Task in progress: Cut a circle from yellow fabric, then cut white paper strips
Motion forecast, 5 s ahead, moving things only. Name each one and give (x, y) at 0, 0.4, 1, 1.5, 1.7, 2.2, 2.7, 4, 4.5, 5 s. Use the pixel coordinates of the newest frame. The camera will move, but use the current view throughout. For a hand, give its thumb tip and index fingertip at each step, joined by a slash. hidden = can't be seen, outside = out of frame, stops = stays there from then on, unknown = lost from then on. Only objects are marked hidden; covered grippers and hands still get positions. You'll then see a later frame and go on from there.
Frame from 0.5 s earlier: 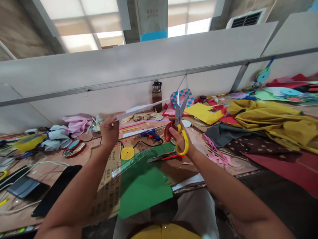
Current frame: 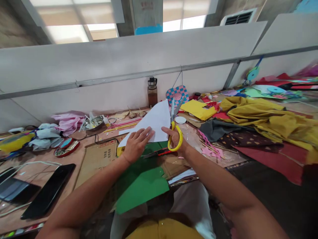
scissors with red and yellow handles: (172, 124) (172, 132) (171, 147) (170, 147) (169, 148) (169, 149) (170, 148) (167, 146) (180, 124) (181, 120)
white paper sheet: (152, 124) (145, 123) (141, 122) (140, 119) (139, 119) (139, 119) (140, 118) (145, 126) (147, 127) (151, 126)
left hand: (145, 141)/(154, 132) (156, 135)/(161, 128) (154, 123)/(155, 126) (152, 120)/(153, 123) (153, 120)/(153, 124) (152, 121)/(152, 125) (153, 122)/(154, 126) (158, 129)/(158, 130) (162, 128)/(161, 131) (165, 131)/(165, 125)

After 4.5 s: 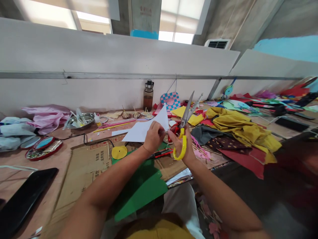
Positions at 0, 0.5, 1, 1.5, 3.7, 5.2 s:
scissors with red and yellow handles: (183, 127) (182, 124) (184, 110) (193, 137) (188, 141) hidden
white paper sheet: (148, 128) (152, 128) (155, 127) (145, 112) (146, 117) (141, 116)
left hand: (161, 131)/(161, 133) (167, 133)/(167, 127) (161, 111)/(168, 106) (147, 96)/(155, 92) (154, 101)/(151, 107) (151, 103)/(143, 104)
right hand: (167, 132)/(175, 122) (171, 129)/(173, 122) (170, 117)/(173, 109) (186, 143)/(179, 140) (181, 144)/(178, 144) unknown

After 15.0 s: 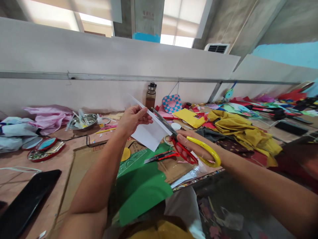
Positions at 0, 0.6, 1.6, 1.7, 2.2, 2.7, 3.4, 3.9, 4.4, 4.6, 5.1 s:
left hand: (150, 107)/(147, 113) (150, 109)/(147, 113) (147, 109)/(145, 113) (146, 108)/(144, 112) (147, 109)/(144, 113) (147, 109)/(143, 114) (144, 106)/(139, 111) (144, 106)/(140, 111) (143, 105)/(139, 110) (146, 109)/(143, 113) (146, 110)/(143, 114)
right hand: (174, 136)/(175, 147) (172, 136)/(170, 146) (170, 136)/(171, 147) (170, 136)/(171, 147) (170, 136)/(172, 147) (169, 136)/(172, 146) (169, 136)/(169, 145) stops

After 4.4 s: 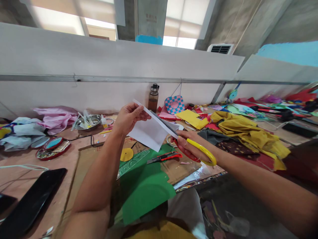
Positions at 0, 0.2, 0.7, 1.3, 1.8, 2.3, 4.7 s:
scissors with red and yellow handles: (179, 135) (178, 134) (177, 134) (177, 134) (177, 135) (178, 135) (172, 134)
left hand: (146, 106)/(142, 111) (150, 109)/(147, 114) (150, 110)/(147, 114) (150, 111)/(147, 115) (149, 111)/(147, 115) (147, 109)/(145, 113) (150, 113)/(146, 116)
right hand: (173, 138)/(174, 145) (174, 136)/(174, 145) (173, 135)/(172, 145) (174, 134)/(172, 145) (172, 136)/(173, 146) (173, 136)/(172, 145) (171, 137)/(166, 142)

